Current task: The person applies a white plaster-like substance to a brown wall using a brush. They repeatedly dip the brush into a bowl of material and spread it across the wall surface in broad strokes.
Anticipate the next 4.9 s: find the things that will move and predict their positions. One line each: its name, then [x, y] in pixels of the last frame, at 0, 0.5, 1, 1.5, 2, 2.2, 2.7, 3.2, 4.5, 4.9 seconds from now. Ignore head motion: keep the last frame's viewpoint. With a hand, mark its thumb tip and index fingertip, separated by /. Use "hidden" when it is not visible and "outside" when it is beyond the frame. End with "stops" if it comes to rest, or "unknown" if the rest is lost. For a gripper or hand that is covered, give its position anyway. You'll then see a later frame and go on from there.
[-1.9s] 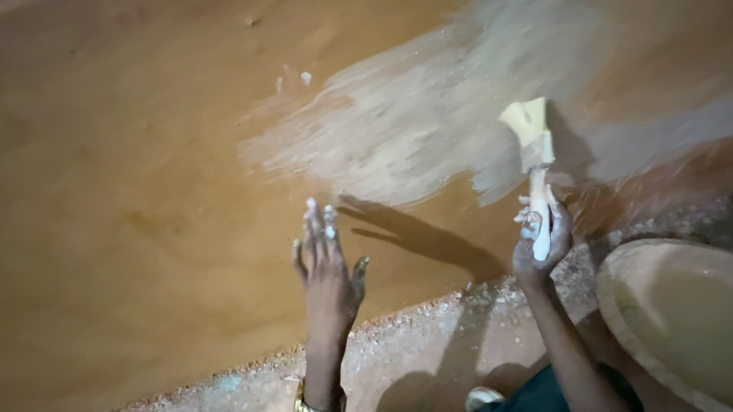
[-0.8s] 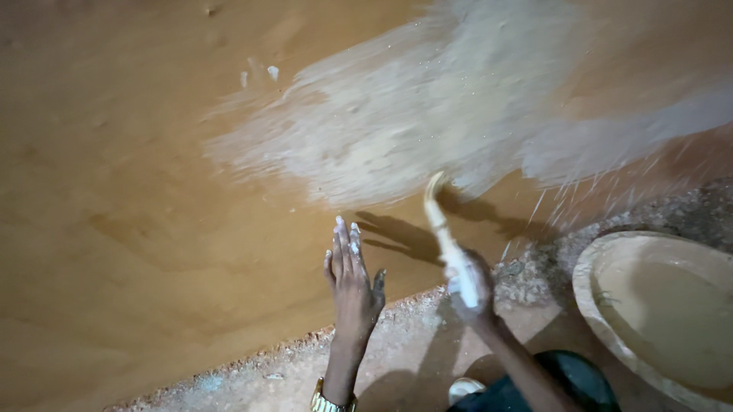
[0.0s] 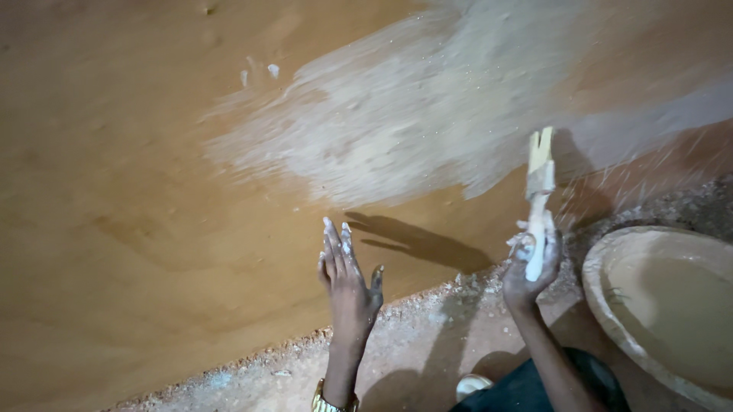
white-handled paintbrush: [538, 200] [414, 256] [518, 205] [431, 246] [474, 218] [407, 254] [518, 180] [425, 210] [461, 190] [449, 193]
left hand: [380, 267]/[340, 229] [380, 267]/[340, 229] [383, 268]/[345, 228] [378, 268]/[333, 227] [376, 269]/[339, 228] [367, 269]/[328, 229] [348, 267]/[303, 229] stops
right hand: [519, 243]/[538, 224] [440, 286]/[440, 265] [510, 249]/[520, 227] [459, 277]/[461, 259] [475, 260]/[488, 237] [428, 276]/[429, 253] [496, 231]/[513, 206] [437, 251]/[443, 229] [469, 244]/[474, 222] [478, 233]/[471, 213]

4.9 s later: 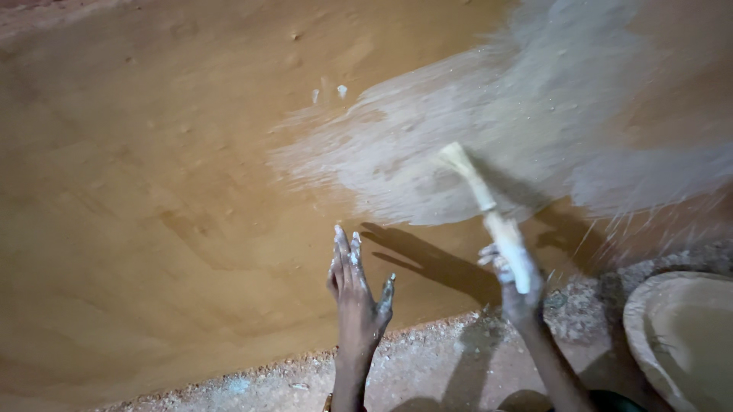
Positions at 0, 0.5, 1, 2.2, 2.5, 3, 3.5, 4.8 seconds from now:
white-handled paintbrush: [491, 214] [470, 218] [555, 206] [453, 227] [510, 197] [456, 218] [529, 208] [433, 253]
right hand: [520, 257]/[513, 236] [499, 265]/[493, 241] [536, 257]/[547, 237] [473, 268]/[481, 241] [511, 246]/[529, 221] [492, 254]/[476, 231] [512, 265]/[539, 229] [452, 294]/[452, 261]

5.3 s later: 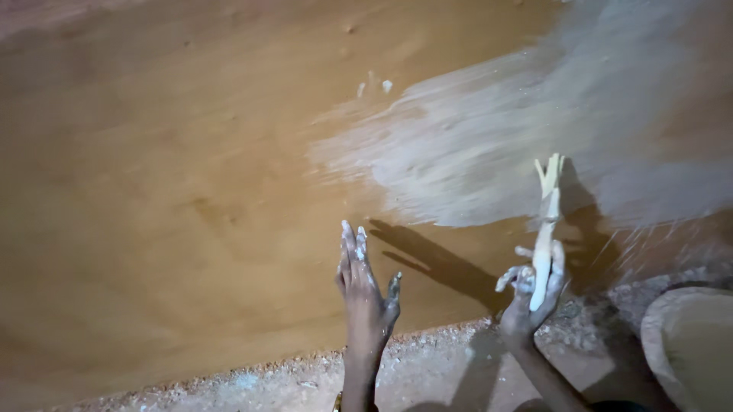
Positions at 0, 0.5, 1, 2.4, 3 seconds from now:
white-handled paintbrush: [546, 229] [444, 267] [539, 238] [522, 236] [436, 239]
left hand: [396, 280]/[359, 234] [397, 283]/[356, 236] [407, 289]/[376, 242] [405, 277]/[362, 232] [390, 259]/[356, 208]
right hand: [524, 281]/[547, 248] [477, 301]/[468, 272] [530, 283]/[550, 255] [532, 284]/[540, 252] [468, 288]/[466, 252]

